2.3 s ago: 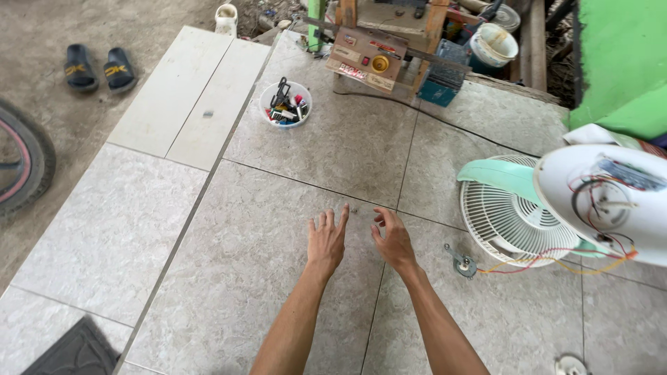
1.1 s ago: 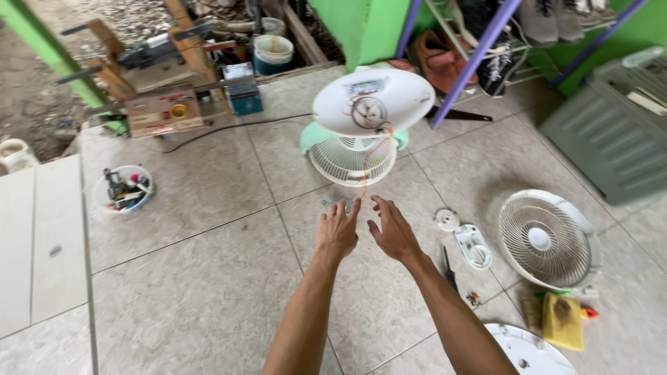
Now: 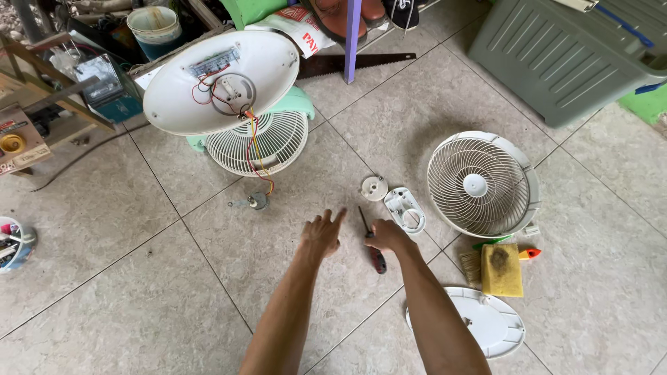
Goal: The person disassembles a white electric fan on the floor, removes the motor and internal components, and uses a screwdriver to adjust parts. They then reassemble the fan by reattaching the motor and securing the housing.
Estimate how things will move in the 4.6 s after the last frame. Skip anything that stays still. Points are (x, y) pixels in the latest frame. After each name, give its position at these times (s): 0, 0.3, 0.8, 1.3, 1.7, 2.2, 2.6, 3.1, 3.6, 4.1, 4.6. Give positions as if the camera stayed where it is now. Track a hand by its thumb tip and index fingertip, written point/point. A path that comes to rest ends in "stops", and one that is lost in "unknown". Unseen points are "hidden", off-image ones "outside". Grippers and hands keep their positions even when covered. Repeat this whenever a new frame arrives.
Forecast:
red and black screwdriver: (373, 246) (353, 213) (328, 198) (241, 129) (187, 65) (154, 53) (156, 52) (154, 54) (167, 61) (152, 49) (164, 63)
left hand: (334, 241)/(344, 207) (331, 219)/(333, 178) (312, 189)/(312, 185) (224, 142)/(229, 140) (204, 121)/(200, 92) (196, 113)/(194, 112) (196, 113)/(194, 115) (198, 113)/(195, 115) (196, 111)/(194, 114) (200, 111)/(196, 115) (201, 111)/(197, 114)
right hand: (366, 243)/(375, 234) (345, 213)/(353, 206) (327, 200)/(328, 192) (282, 129)/(284, 123) (222, 65)/(234, 60) (183, 68)/(196, 54) (182, 67)/(198, 56) (180, 69)/(200, 56) (187, 67)/(215, 69) (173, 64)/(204, 57) (194, 76)/(214, 73)

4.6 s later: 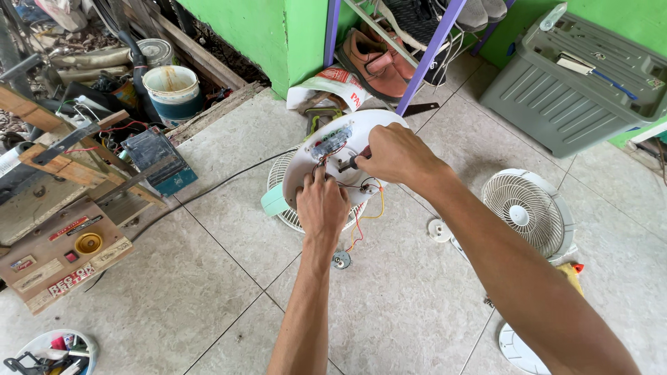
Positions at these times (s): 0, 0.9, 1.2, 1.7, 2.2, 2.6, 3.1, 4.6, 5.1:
left hand: (341, 188)/(331, 190) (340, 187)/(330, 190) (337, 176)/(328, 157) (358, 166)/(341, 153) (363, 166)/(354, 148) (361, 165)/(359, 142) (365, 170)/(363, 149) (359, 165)/(356, 148) (362, 171)/(359, 154)
right hand: (361, 162)/(375, 157) (365, 164)/(366, 142) (355, 166)/(350, 139) (348, 153)/(375, 148) (352, 146)/(373, 138) (362, 157)/(356, 122) (369, 157)/(362, 121) (356, 160)/(363, 116) (357, 163)/(368, 123)

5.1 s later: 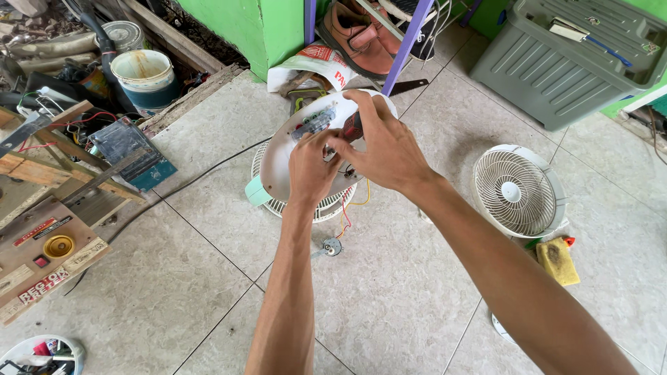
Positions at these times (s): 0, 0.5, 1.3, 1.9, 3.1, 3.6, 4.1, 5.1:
red and black screwdriver: (349, 132) (367, 143) (385, 148) (414, 166) (498, 255) (494, 252) (465, 241) (465, 241)
left hand: (347, 152)/(343, 134) (321, 158)/(323, 146) (318, 160)/(322, 155) (316, 158)/(320, 147) (442, 262)/(448, 238) (429, 260)/(432, 239) (449, 227)/(451, 219) (316, 195)/(317, 184)
right hand: (338, 143)/(348, 100) (374, 145)/(381, 111) (392, 146)/(394, 140) (408, 177)/(409, 160) (480, 268)/(479, 256) (476, 266)/(481, 251) (461, 235)/(469, 212) (355, 174)/(352, 152)

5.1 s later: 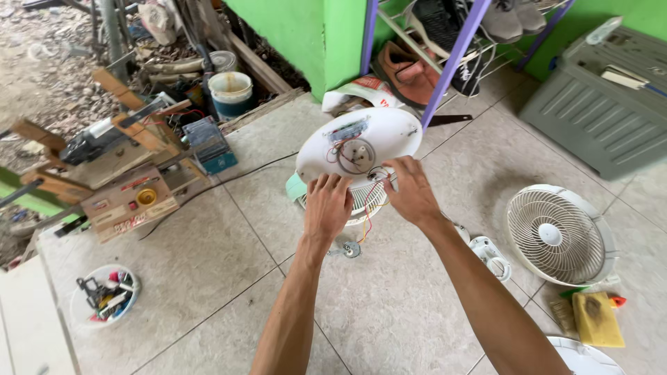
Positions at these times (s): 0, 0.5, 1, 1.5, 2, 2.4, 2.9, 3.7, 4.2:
small dark metal fastener: hidden hidden hidden hidden hidden hidden (353, 175) (300, 235) (268, 269)
left hand: (348, 191)/(350, 181) (351, 182)/(350, 172) (361, 179)/(356, 169) (352, 170)/(354, 164) (351, 177)/(345, 159) (354, 172)/(348, 163) (358, 177)/(352, 163) (299, 236)/(291, 224) (252, 307)/(246, 301)
right hand: (384, 179)/(384, 160) (385, 165)/(385, 157) (382, 161)/(370, 161) (378, 162)/(370, 161) (375, 161)/(370, 163) (374, 162)/(371, 162) (386, 160)/(382, 155) (305, 242)/(303, 237) (267, 272)/(268, 269)

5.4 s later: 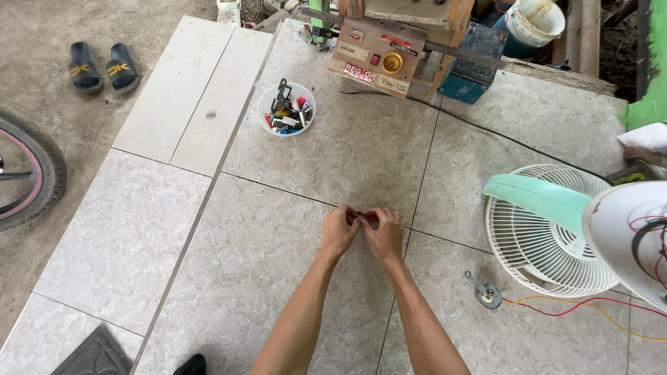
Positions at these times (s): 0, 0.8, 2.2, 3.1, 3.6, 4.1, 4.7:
small dark metal fastener: (360, 215) (361, 215) hidden (380, 222) stops
left hand: (357, 220)/(353, 216) (357, 218)/(355, 213) (391, 250)/(397, 235) (507, 341)/(532, 332) outside outside outside
right hand: (361, 220)/(365, 217) (361, 217)/(366, 218) (428, 265)/(441, 242) outside/(593, 369) outside outside outside

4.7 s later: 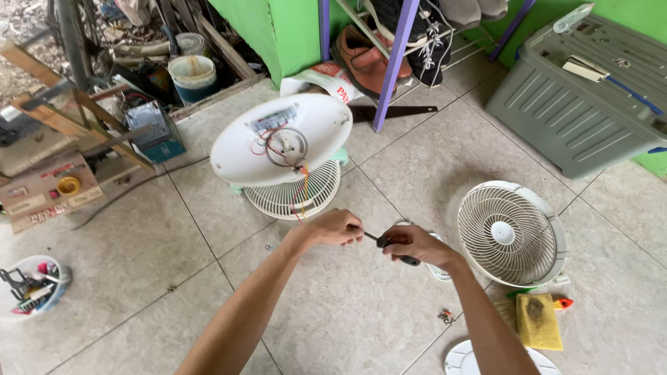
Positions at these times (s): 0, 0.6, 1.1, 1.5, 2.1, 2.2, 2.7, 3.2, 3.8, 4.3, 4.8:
red and black screwdriver: (390, 245) (345, 159) (337, 104) (307, 103) (326, 112) (329, 113) (347, 120) (386, 161) (427, 257) (413, 269) (412, 261)
white and mint electric fan body: (286, 149) (286, 149) (298, 139) (301, 145) (298, 144) (302, 144) (302, 137) (290, 147) stops
left hand: (360, 234)/(356, 241) (297, 166)/(298, 179) (254, 115)/(254, 86) (263, 124)/(262, 95) (268, 123)/(273, 95) (272, 129)/(276, 111) (283, 127)/(284, 114) (346, 157)/(351, 153) (402, 233)/(405, 233) (387, 247)/(388, 247) (390, 246)/(398, 230)
right hand: (385, 250)/(380, 243) (361, 161)/(360, 149) (340, 100)/(342, 102) (296, 98)/(315, 91) (325, 102)/(336, 100) (330, 103)/(340, 102) (357, 110)/(360, 116) (410, 157)/(398, 169) (446, 270)/(442, 268) (423, 284)/(439, 282) (412, 280)/(423, 268)

